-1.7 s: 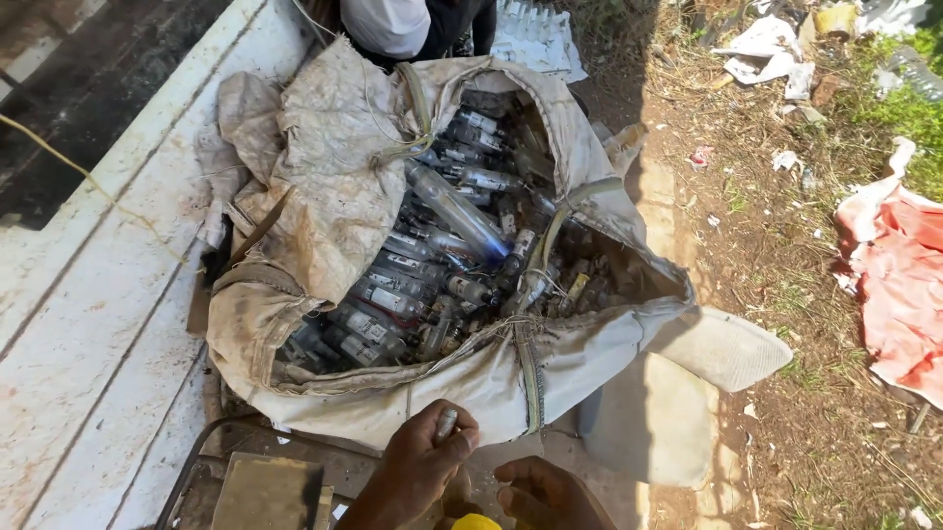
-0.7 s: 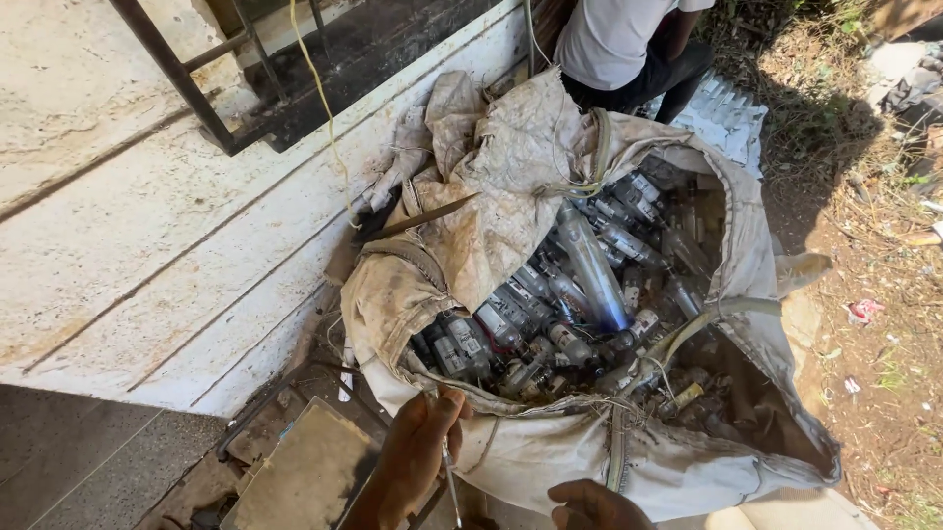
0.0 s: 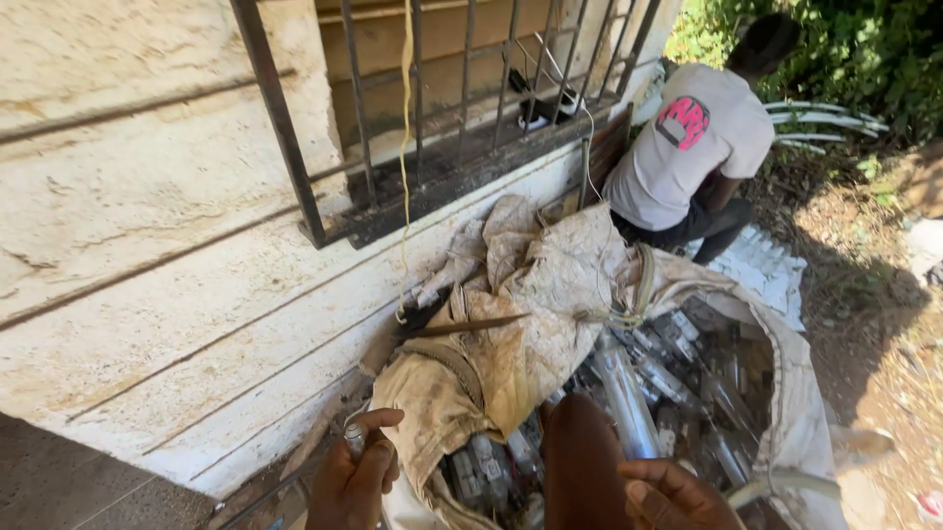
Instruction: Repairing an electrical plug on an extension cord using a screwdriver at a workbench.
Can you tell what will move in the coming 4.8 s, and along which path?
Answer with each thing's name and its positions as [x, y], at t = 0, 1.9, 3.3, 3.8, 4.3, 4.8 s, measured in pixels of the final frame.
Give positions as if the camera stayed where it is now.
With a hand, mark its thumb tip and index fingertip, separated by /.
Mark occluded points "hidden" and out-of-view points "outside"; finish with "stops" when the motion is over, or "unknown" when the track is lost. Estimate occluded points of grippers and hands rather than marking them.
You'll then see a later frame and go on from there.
slim tester screwdriver: [357, 440] [373, 173] hidden hidden [524, 73] hidden
black smartphone: [542, 112] [577, 80] [589, 81] [595, 55] stops
left hand: [381, 437]/[401, 415] [389, 195]/[392, 197] unknown
right hand: [638, 488]/[621, 468] [579, 126]/[578, 137] [594, 101]/[599, 112] [591, 90]/[590, 92] [585, 92]/[578, 91] [541, 62]/[534, 65]

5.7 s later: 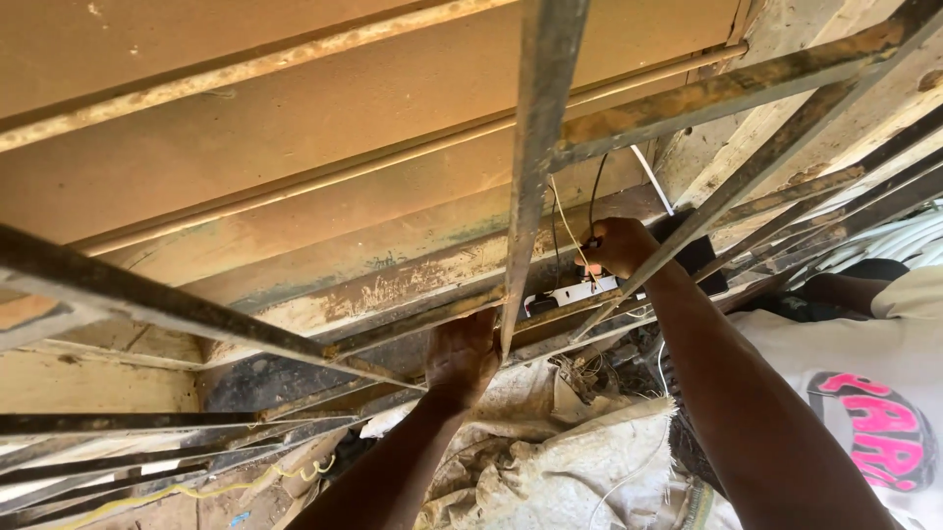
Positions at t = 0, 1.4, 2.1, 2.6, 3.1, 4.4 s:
black power adapter: [592, 247] [601, 267] [596, 278] [593, 280] [588, 283] hidden
left hand: [494, 332]/[497, 324] [505, 339]/[500, 323] [507, 342]/[505, 329] [506, 337]/[505, 330] [500, 335]/[499, 332] [486, 345]/[481, 343]
right hand: [575, 258]/[588, 246] [578, 289]/[584, 276] [582, 303]/[582, 285] [593, 306]/[593, 291] [582, 299]/[596, 292] [570, 313]/[580, 304]

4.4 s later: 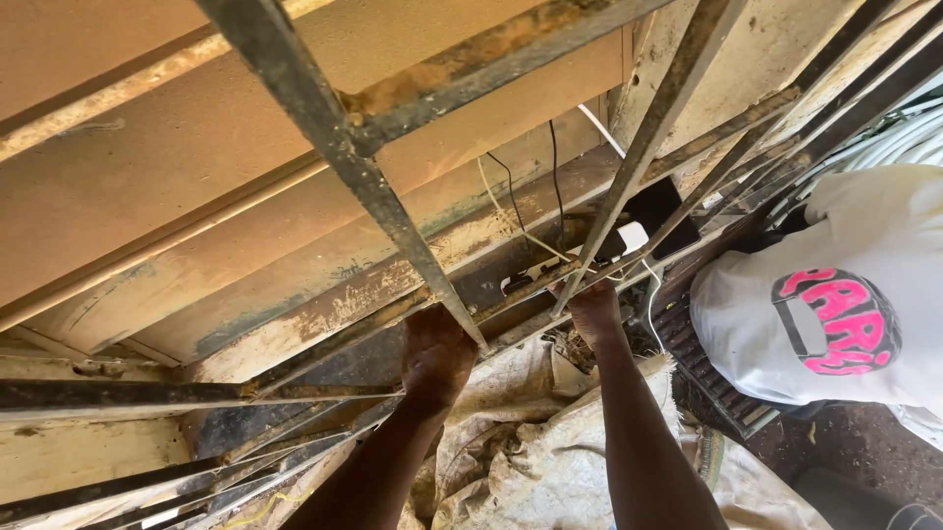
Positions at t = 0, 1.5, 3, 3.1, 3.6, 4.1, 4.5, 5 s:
left hand: [468, 334]/[462, 333] [469, 329]/[467, 329] [478, 324]/[474, 312] [477, 318]/[476, 305] [484, 316]/[476, 301] [476, 326]/[479, 290] [477, 322]/[486, 290] [458, 319]/[474, 287]
right hand: [550, 286]/[559, 276] [546, 280]/[550, 269] [581, 278]/[574, 257] [591, 287]/[585, 264] [588, 277]/[576, 249] [598, 271]/[591, 261] [598, 267]/[595, 254] [597, 262]/[600, 251]

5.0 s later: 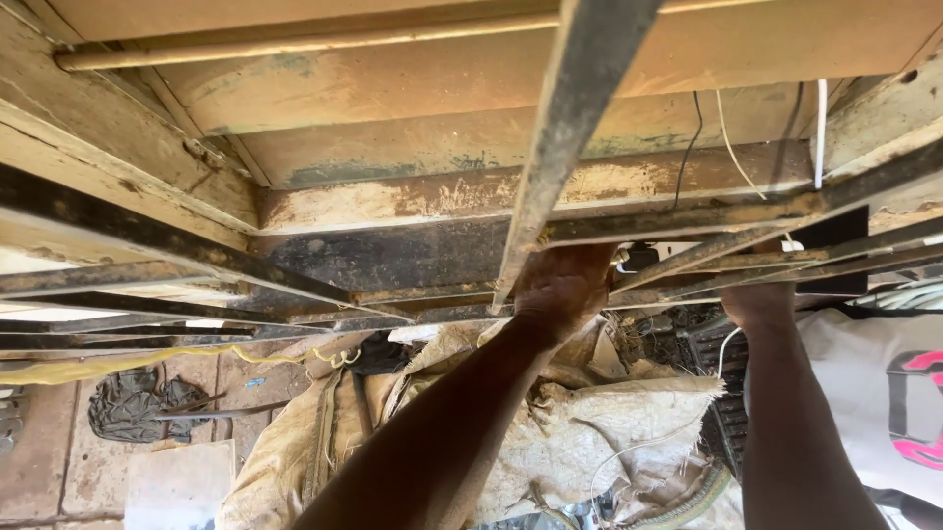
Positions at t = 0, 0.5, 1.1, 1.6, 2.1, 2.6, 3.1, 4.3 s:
black power adapter: hidden hidden hidden [721, 253] [716, 253] [715, 254] [719, 253] [717, 226]
white power strip: [695, 252] [695, 252] [695, 252] [695, 252] [695, 252] [695, 252] [695, 252] [700, 228]
left hand: [587, 268]/[625, 242] [582, 269]/[612, 252] [621, 268]/[618, 253] [610, 263]/[612, 257] [599, 273]/[610, 257] [619, 267]/[611, 257] stops
right hand: [724, 269]/[734, 259] [706, 269]/[721, 261] [724, 252]/[743, 262] [745, 245]/[737, 256] [739, 240]/[742, 250] [731, 246]/[743, 254] [719, 266]/[729, 272] [704, 219]/[712, 225]

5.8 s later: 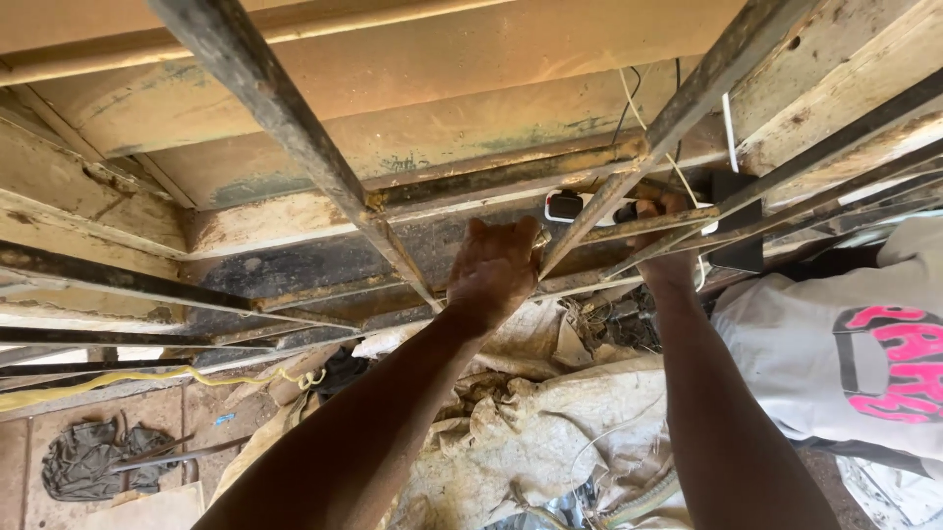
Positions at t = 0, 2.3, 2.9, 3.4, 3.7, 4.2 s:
slim tester screwdriver: [541, 238] hidden outside outside outside outside
left hand: [546, 254]/[534, 247] outside outside outside outside outside
right hand: [637, 197]/[640, 198] outside unknown

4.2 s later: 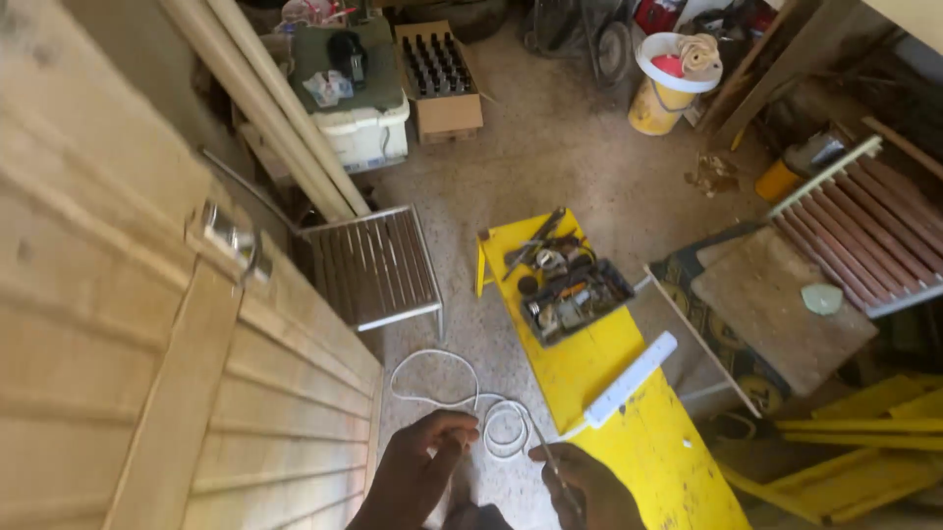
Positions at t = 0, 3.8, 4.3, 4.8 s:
slim tester screwdriver: [554, 467] hidden outside outside
left hand: [459, 434]/[477, 424] outside outside outside
right hand: [554, 460]/[539, 453] outside outside outside

